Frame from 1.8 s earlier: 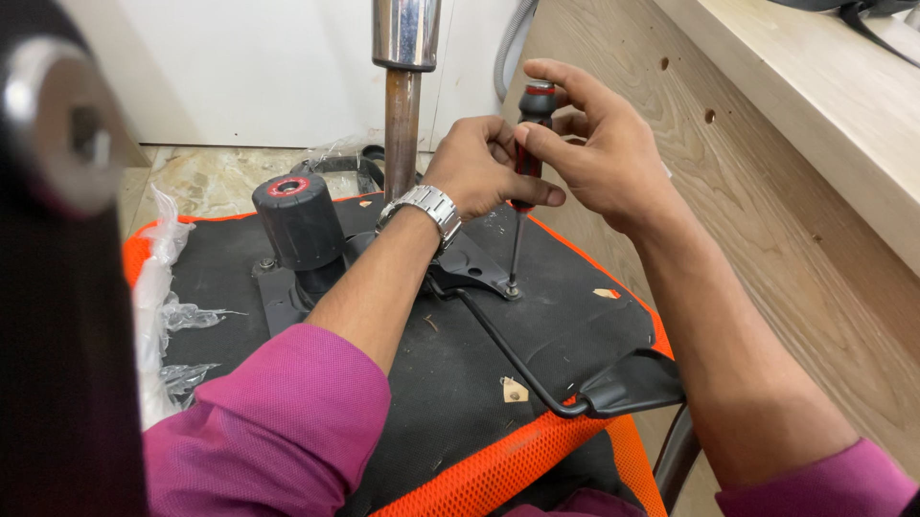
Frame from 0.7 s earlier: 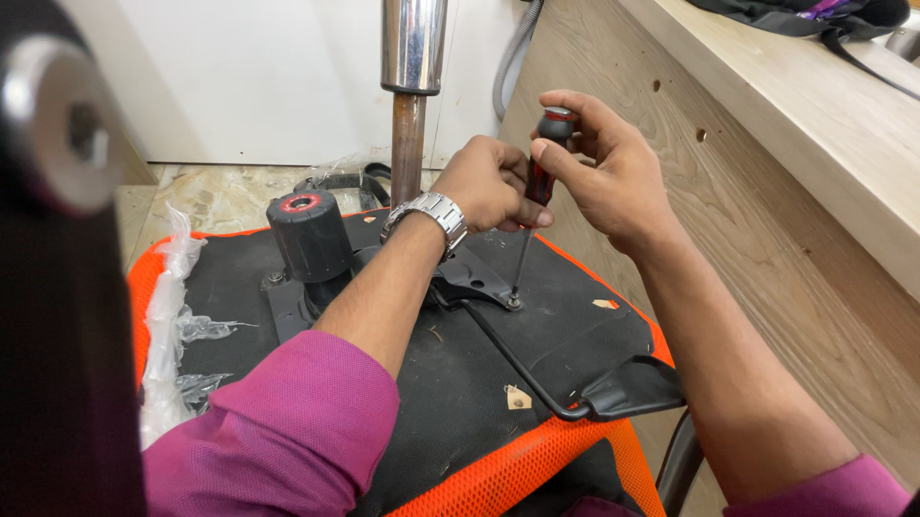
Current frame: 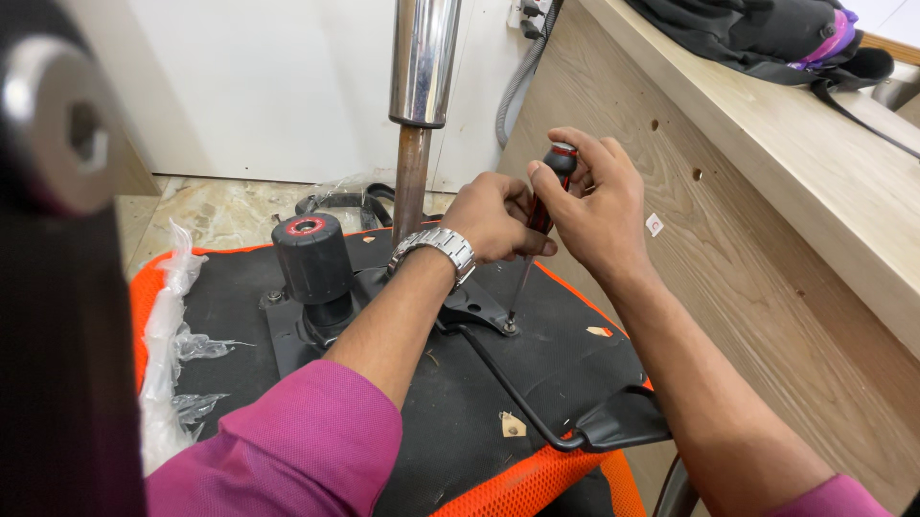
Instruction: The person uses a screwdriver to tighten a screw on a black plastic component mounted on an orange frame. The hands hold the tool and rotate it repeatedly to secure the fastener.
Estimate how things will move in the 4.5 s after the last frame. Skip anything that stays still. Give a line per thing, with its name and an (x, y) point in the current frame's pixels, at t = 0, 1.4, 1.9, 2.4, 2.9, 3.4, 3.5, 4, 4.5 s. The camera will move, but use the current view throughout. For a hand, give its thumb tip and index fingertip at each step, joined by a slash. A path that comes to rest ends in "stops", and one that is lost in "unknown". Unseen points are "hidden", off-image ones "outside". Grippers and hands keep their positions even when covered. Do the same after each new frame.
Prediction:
left hand: (552, 254)/(529, 230) (533, 258)/(533, 237) (537, 258)/(525, 237) (538, 250)/(537, 226) (539, 234)/(542, 211) (555, 251)/(521, 230) (551, 237)/(527, 219) (549, 245)/(514, 217) (539, 233)/(541, 212)
right hand: (539, 170)/(554, 138) (530, 193)/(547, 153) (525, 193)/(542, 145) (524, 186)/(538, 147) (548, 184)/(545, 136) (518, 189)/(534, 143) (527, 195)/(537, 142) (551, 210)/(544, 139) (553, 193)/(548, 137)

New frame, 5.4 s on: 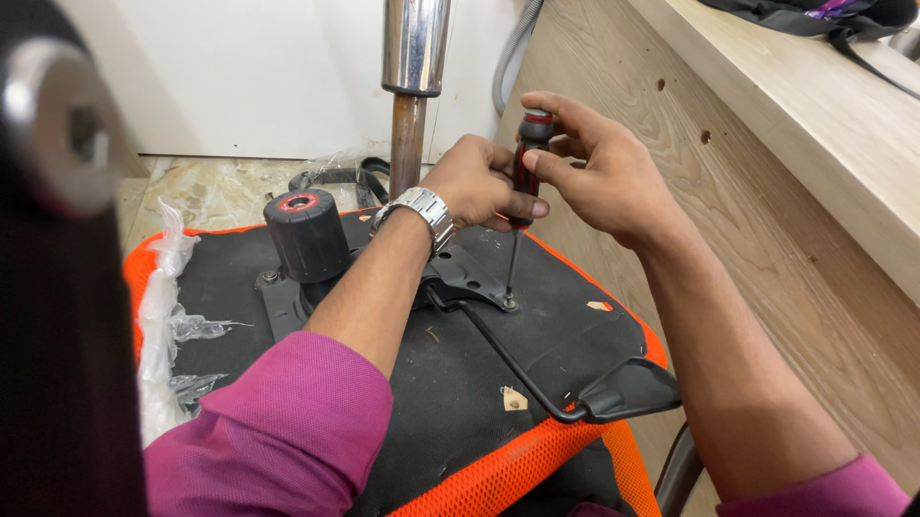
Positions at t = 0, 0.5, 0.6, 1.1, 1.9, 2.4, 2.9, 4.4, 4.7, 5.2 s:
left hand: (547, 211)/(533, 192) (543, 209)/(540, 193) (545, 210)/(536, 191) (552, 223)/(538, 188) (541, 206)/(538, 194) (556, 226)/(524, 194) (547, 230)/(532, 199) (548, 232)/(513, 205) (547, 221)/(539, 191) (551, 233)/(533, 202)
right hand: (524, 163)/(526, 98) (532, 170)/(536, 102) (533, 170)/(533, 100) (520, 164)/(516, 96) (528, 159)/(528, 98) (520, 159)/(534, 90) (515, 161)/(530, 105) (516, 156)/(535, 111) (525, 159)/(539, 98) (523, 148)/(540, 109)

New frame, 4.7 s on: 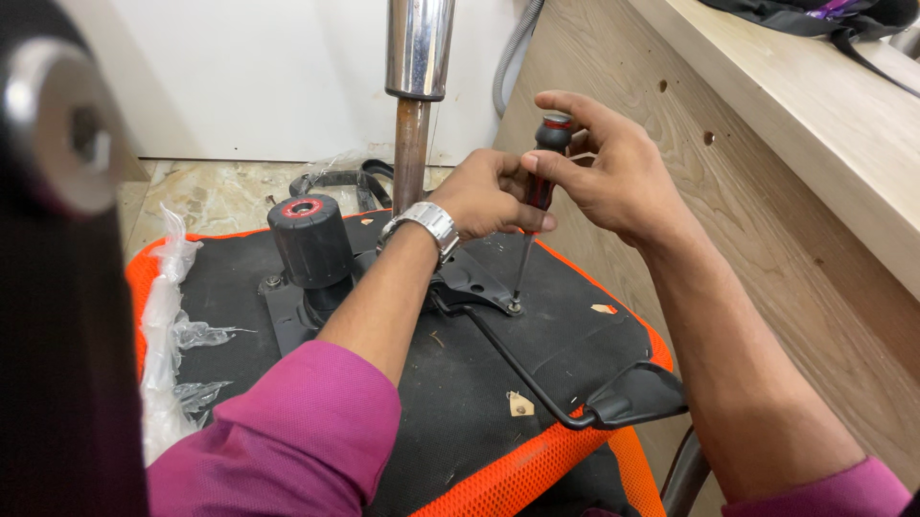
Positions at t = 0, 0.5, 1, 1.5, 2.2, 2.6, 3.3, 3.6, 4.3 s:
left hand: (552, 225)/(543, 194) (557, 236)/(537, 205) (539, 225)/(540, 205) (548, 230)/(552, 211) (538, 230)/(544, 211) (551, 246)/(525, 220) (567, 229)/(540, 200) (544, 210)/(546, 200) (548, 218)/(550, 197)

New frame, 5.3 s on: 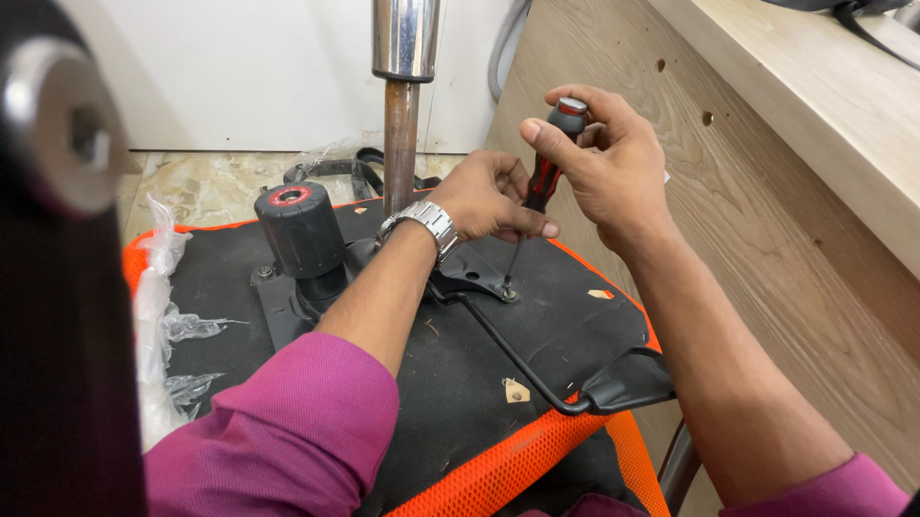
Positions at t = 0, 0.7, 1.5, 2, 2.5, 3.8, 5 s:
left hand: (555, 231)/(524, 201) (551, 221)/(530, 192) (550, 222)/(526, 193) (537, 222)/(527, 194) (541, 210)/(542, 190) (547, 208)/(549, 189) (545, 212)/(541, 186)
right hand: (528, 129)/(548, 101) (512, 151)/(537, 92) (524, 141)/(539, 92) (526, 134)/(545, 88) (534, 134)/(548, 87) (526, 139)/(534, 88) (529, 140)/(561, 71)

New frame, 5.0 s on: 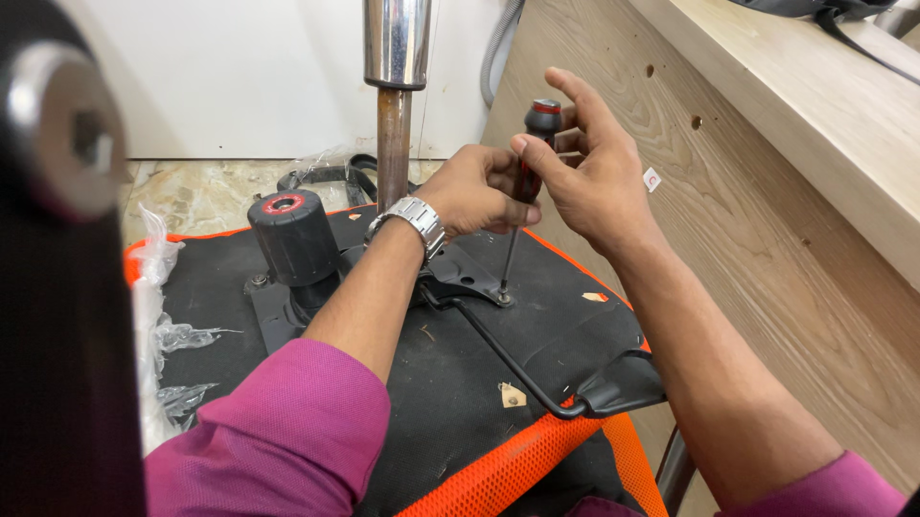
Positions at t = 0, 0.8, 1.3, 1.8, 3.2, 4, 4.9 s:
left hand: (539, 215)/(534, 190) (536, 205)/(535, 187) (551, 222)/(535, 193) (540, 233)/(520, 202) (539, 220)/(524, 189) stops
right hand: (521, 145)/(552, 76) (528, 147)/(541, 94) (522, 151)/(547, 86) (515, 144)/(538, 98) (515, 146)/(540, 88) (524, 134)/(551, 103) (518, 135)/(522, 92)

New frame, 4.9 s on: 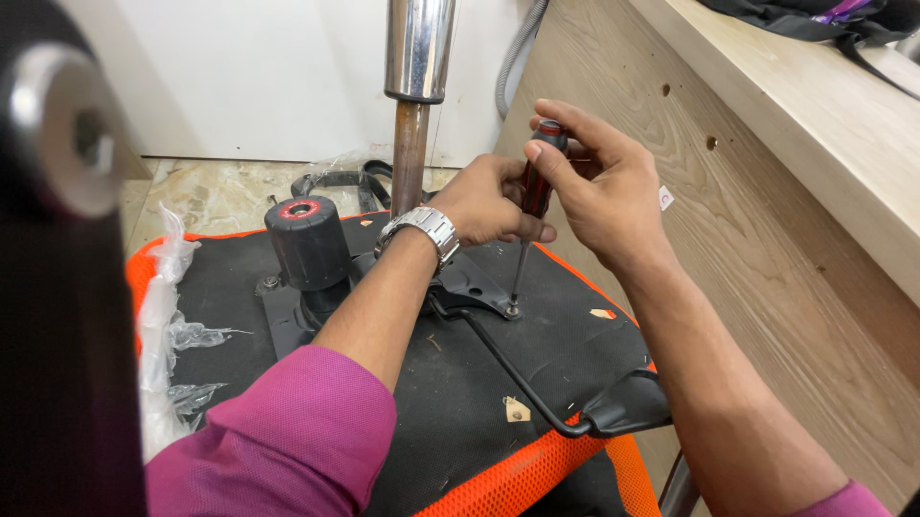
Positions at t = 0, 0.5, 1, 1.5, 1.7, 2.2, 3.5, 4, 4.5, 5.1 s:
left hand: (551, 237)/(536, 208) (547, 227)/(539, 199) (546, 220)/(551, 193) (546, 237)/(525, 208) (552, 227)/(550, 198) (560, 246)/(525, 214) (548, 230)/(536, 201) (557, 225)/(549, 197) (557, 213)/(554, 191) (564, 221)/(550, 205)
right hand: (534, 151)/(540, 108) (535, 160)/(552, 113) (546, 159)/(552, 105) (520, 168)/(548, 111) (535, 170)/(553, 105) (527, 165)/(551, 111) (535, 158)/(551, 111) (549, 148)/(571, 126) (556, 150)/(566, 115) (556, 156)/(555, 110)

